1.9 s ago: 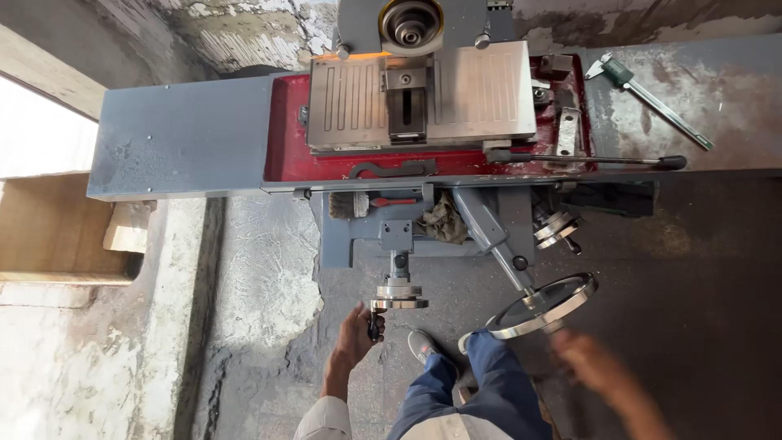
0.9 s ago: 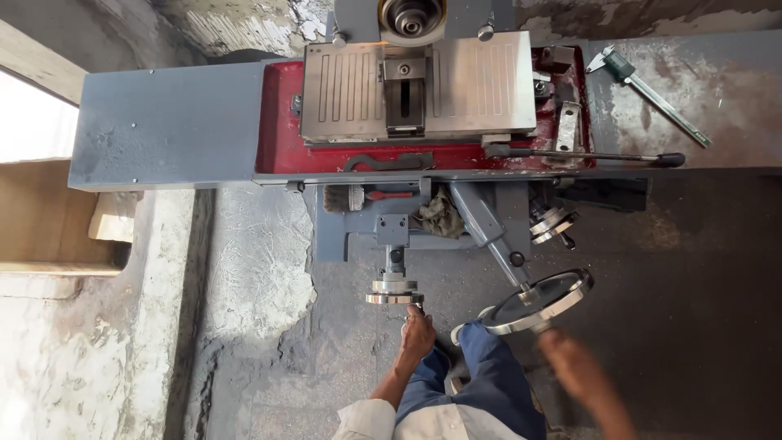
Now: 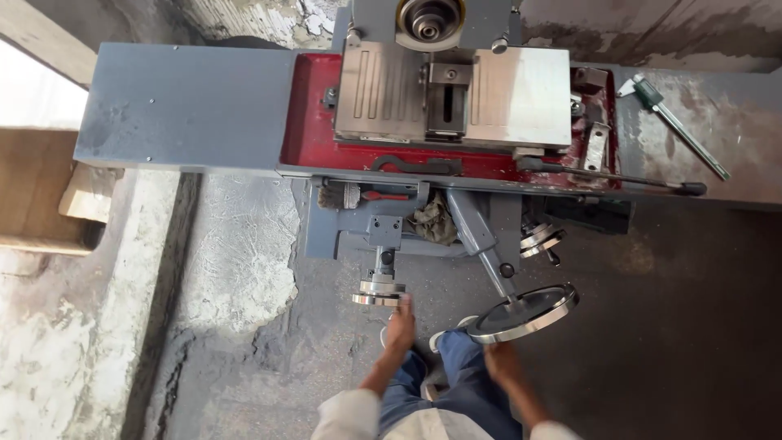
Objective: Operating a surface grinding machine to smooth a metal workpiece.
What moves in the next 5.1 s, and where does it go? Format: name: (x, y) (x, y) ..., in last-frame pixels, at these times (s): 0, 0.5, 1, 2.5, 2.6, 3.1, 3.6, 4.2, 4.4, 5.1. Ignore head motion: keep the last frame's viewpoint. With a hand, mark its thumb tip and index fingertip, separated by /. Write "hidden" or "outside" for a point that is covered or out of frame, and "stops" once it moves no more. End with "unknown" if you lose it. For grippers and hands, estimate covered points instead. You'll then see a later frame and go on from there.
left hand: (409, 297)/(402, 316) (365, 307)/(366, 311) (422, 308)/(377, 299) (348, 296)/(362, 313) (349, 298)/(358, 312) (390, 320)/(353, 302) (422, 309)/(370, 312) (377, 303)/(405, 315) (389, 308)/(394, 319) (350, 317)/(344, 312)
right hand: (485, 346)/(487, 336) (586, 308)/(588, 316) (489, 337)/(489, 351) (481, 338)/(483, 351) (477, 347)/(475, 363) (493, 349)/(496, 341) (573, 319)/(572, 328) (522, 369)/(522, 383) (560, 318)/(556, 313) (567, 322)/(567, 327)

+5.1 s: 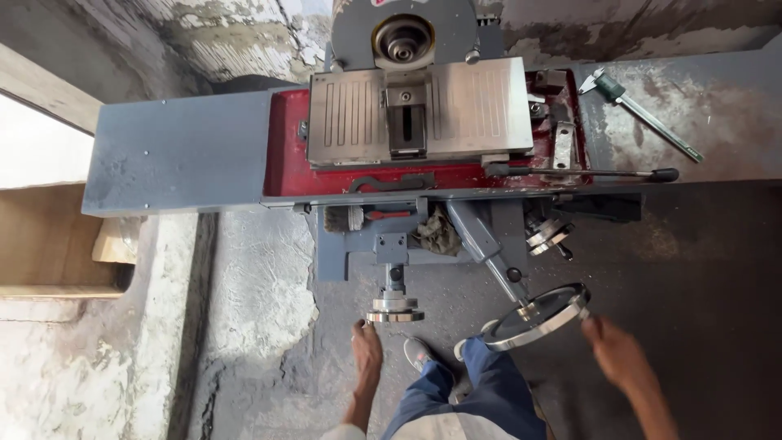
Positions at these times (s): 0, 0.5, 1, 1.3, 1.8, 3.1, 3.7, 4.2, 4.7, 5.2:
large chrome-rimmed handwheel: (536, 317) (539, 316) (538, 322) (536, 324) (536, 320) (541, 317) (529, 319) (522, 326) (499, 350) (499, 350)
small chrome handwheel with dial: (395, 314) (396, 313) (395, 318) (393, 315) (392, 316) (397, 312) (386, 321) (378, 324) (353, 352) (350, 350)
small handwheel with black crank: (551, 237) (551, 237) (551, 237) (551, 237) (551, 237) (551, 237) (551, 237) (551, 237) (527, 240) (522, 229)
left hand: (368, 325)/(362, 321) (430, 330)/(403, 308) (422, 311)/(415, 314) (375, 311)/(419, 324) (366, 315)/(401, 329) (431, 309)/(422, 315) (381, 318)/(388, 329) (419, 336)/(386, 324) (392, 333)/(372, 338) (389, 335)/(381, 350)
right hand: (588, 320)/(590, 326) (501, 353)/(503, 374) (507, 361)/(506, 351) (544, 327)/(554, 321) (496, 350)/(501, 366) (536, 358)/(530, 371) (579, 317)/(581, 325) (552, 344)/(546, 367) (521, 261)/(551, 236) (496, 269)/(540, 240)

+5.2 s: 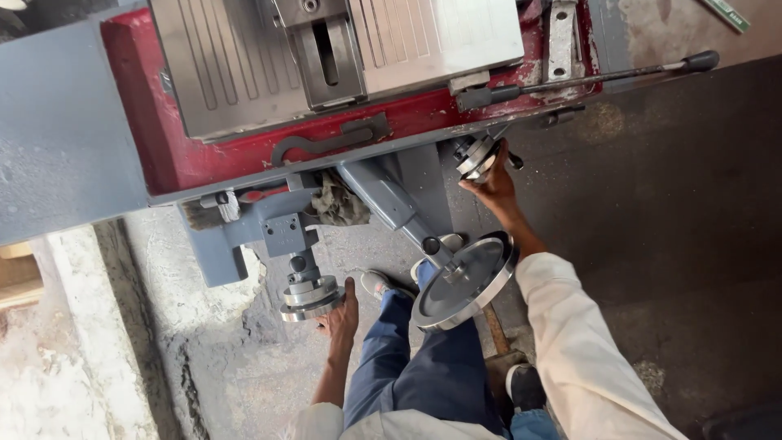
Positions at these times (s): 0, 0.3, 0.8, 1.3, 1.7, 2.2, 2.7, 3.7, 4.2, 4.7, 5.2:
large chrome-rimmed handwheel: (466, 281) (466, 281) (466, 281) (498, 277) (525, 257) (524, 249) (532, 264) (518, 247) (516, 253) (518, 241) (524, 246)
small chrome handwheel with dial: (313, 306) (317, 308) (324, 295) (342, 281) (366, 270) (362, 276) (371, 279) (361, 267) (358, 267) (361, 265) (367, 264)
small handwheel with black crank: (484, 156) (485, 161) (532, 189) stops
left hand: (351, 282)/(348, 294) (353, 284)/(348, 295) (360, 278)/(350, 283) (372, 276)/(351, 273) (334, 266)/(344, 277) (341, 270)/(368, 299) (385, 289)/(382, 275) (395, 270)/(379, 259) (383, 268)/(371, 256) (368, 270)/(340, 266) (343, 257)/(366, 260)
right hand: (457, 185)/(505, 139) (457, 188)/(501, 150) (488, 221)/(509, 204) (551, 220)/(550, 221) (497, 287)/(495, 285) (483, 282)/(487, 286) (592, 237)/(594, 232) (479, 280)/(480, 287) (579, 216)/(579, 226) (504, 253)/(509, 244) (486, 282)/(487, 290)

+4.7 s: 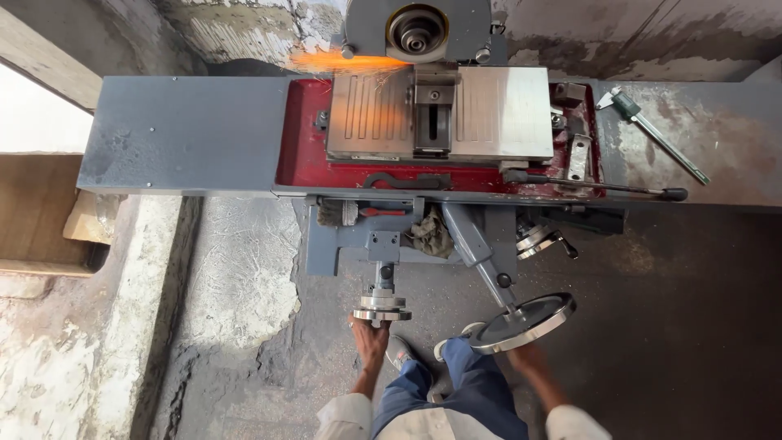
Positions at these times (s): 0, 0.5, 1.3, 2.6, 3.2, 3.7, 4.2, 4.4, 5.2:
left hand: (386, 318)/(362, 310) (368, 300)/(387, 309) (385, 310)/(361, 296) (366, 307)/(397, 310) (402, 313)/(401, 314) (421, 306)/(393, 304) (407, 320)/(401, 311) (409, 318)/(398, 309) (393, 312)/(385, 302)
right hand: (507, 339)/(512, 335) (488, 356)/(488, 368) (485, 345)/(489, 343) (553, 314)/(552, 309) (570, 311)/(572, 309) (486, 342)/(487, 354) (521, 318)/(526, 309) (481, 354)/(482, 347) (481, 341)/(484, 351)

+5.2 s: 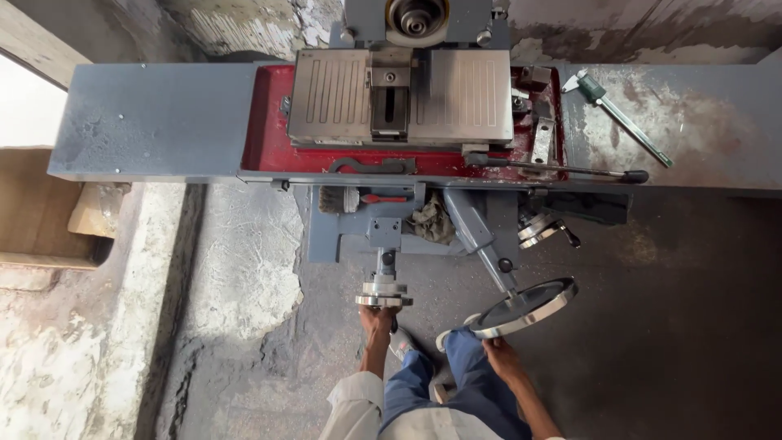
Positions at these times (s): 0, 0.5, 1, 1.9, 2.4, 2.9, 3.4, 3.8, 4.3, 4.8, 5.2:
left hand: (397, 306)/(388, 296) (394, 311)/(375, 301) (367, 309)/(363, 309) (363, 287)/(385, 312) (363, 296)/(392, 307) (373, 297)/(399, 301) (393, 296)/(394, 301) (417, 297)/(391, 296) (411, 310)/(406, 304) stops
right hand: (484, 337)/(487, 347) (524, 318)/(531, 307) (562, 310)/(568, 313) (581, 302)/(582, 309) (512, 336)/(516, 331) (488, 343)/(484, 364) (577, 307)/(575, 316) (486, 347)/(488, 339) (561, 323)/(556, 334) (496, 343)/(492, 363) (526, 312)/(529, 300)

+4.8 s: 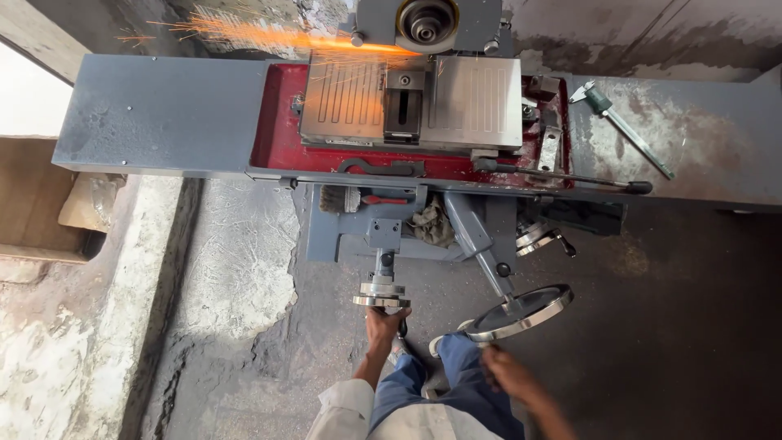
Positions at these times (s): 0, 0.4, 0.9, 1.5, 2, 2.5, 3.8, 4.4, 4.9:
left hand: (409, 310)/(395, 300) (407, 313)/(399, 303) (394, 309)/(374, 303) (367, 311)/(356, 306) (362, 301)/(371, 292) (358, 296)/(358, 301) (397, 303)/(400, 307) (418, 303)/(405, 302) (409, 313)/(382, 310)
right hand: (489, 349)/(485, 369) (518, 320)/(522, 307) (562, 312)/(567, 311) (485, 346)/(485, 361) (529, 316)/(530, 310) (547, 308)/(552, 310) (485, 346)/(486, 351) (505, 352)/(500, 365) (529, 349)/(526, 357)

